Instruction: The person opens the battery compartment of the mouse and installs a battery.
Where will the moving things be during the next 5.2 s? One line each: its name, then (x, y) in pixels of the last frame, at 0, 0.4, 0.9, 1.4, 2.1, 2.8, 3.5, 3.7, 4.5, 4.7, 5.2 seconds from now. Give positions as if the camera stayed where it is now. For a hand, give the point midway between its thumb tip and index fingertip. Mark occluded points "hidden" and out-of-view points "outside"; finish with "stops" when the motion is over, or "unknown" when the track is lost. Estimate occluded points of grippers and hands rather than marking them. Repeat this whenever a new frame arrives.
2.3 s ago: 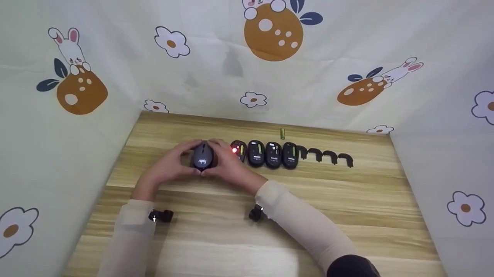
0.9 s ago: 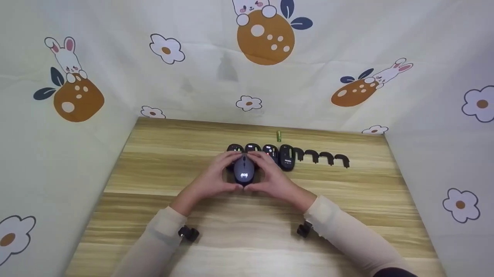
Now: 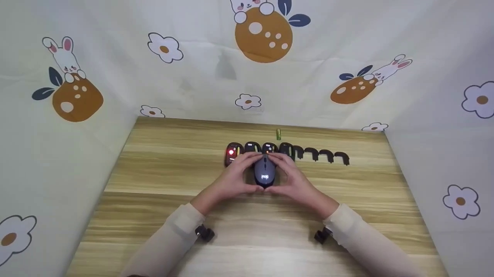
dark gray wireless mouse: (265, 172) (271, 172) (273, 172) (273, 172) (275, 170) (273, 169) (271, 176) (271, 178) stops
left hand: (260, 174) (266, 175) (269, 174) (269, 173) (269, 174) (270, 172) (269, 169) (268, 170) stops
right hand: (263, 175) (269, 175) (272, 176) (273, 177) (275, 173) (274, 172) (272, 171) (271, 172) stops

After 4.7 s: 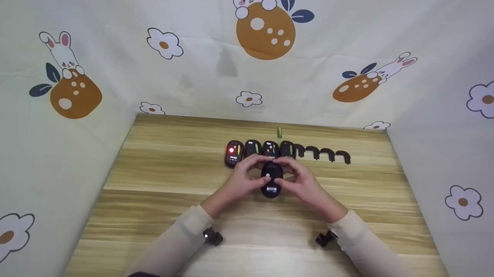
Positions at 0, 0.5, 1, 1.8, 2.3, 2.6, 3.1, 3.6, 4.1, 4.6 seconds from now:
black battery cover: (273, 168) (273, 168) (273, 167) (274, 167) (278, 163) (282, 160) (289, 158) (305, 154) (321, 151) (337, 150)
right hand: (271, 174) (271, 174) (271, 173) (274, 170) (279, 166) (282, 163) (289, 161) (305, 157) (322, 155) (337, 152)

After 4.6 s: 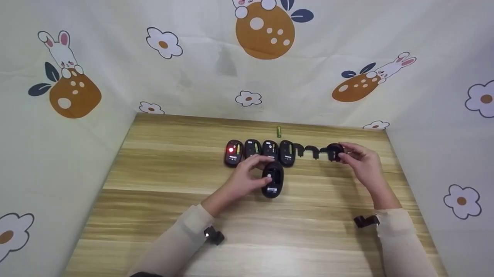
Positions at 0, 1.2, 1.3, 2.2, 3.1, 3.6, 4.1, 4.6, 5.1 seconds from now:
black battery cover: (336, 149) (359, 153) stops
right hand: (336, 152) (361, 154) (362, 155) (361, 155) (360, 156) (360, 154) (348, 144) (316, 135) (292, 131)

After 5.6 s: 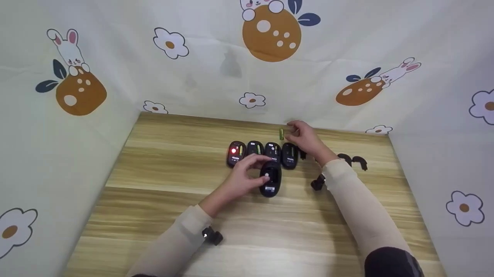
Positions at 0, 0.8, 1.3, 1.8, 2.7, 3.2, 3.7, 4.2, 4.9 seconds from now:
green battery: (282, 134) (281, 133) (281, 132) (284, 130) (286, 130) (286, 136) (287, 145) (284, 154) (280, 167)
right hand: (284, 133) (277, 133) (276, 135) (278, 134) (280, 133) (281, 139) (284, 147) (280, 157) (275, 169)

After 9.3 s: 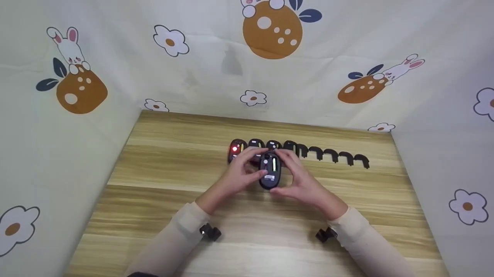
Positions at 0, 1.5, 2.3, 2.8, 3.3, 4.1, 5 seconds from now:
dark gray wireless mouse: (269, 171) (243, 158) (226, 151) (220, 148) (217, 149) stops
green battery: (274, 164) (247, 153) (231, 145) (224, 143) (221, 143) stops
left hand: (265, 163) (236, 161) (219, 153) (213, 151) (211, 150) (212, 152) (212, 154)
right hand: (269, 173) (243, 160) (225, 152) (218, 151) (215, 150) (214, 154) (214, 156)

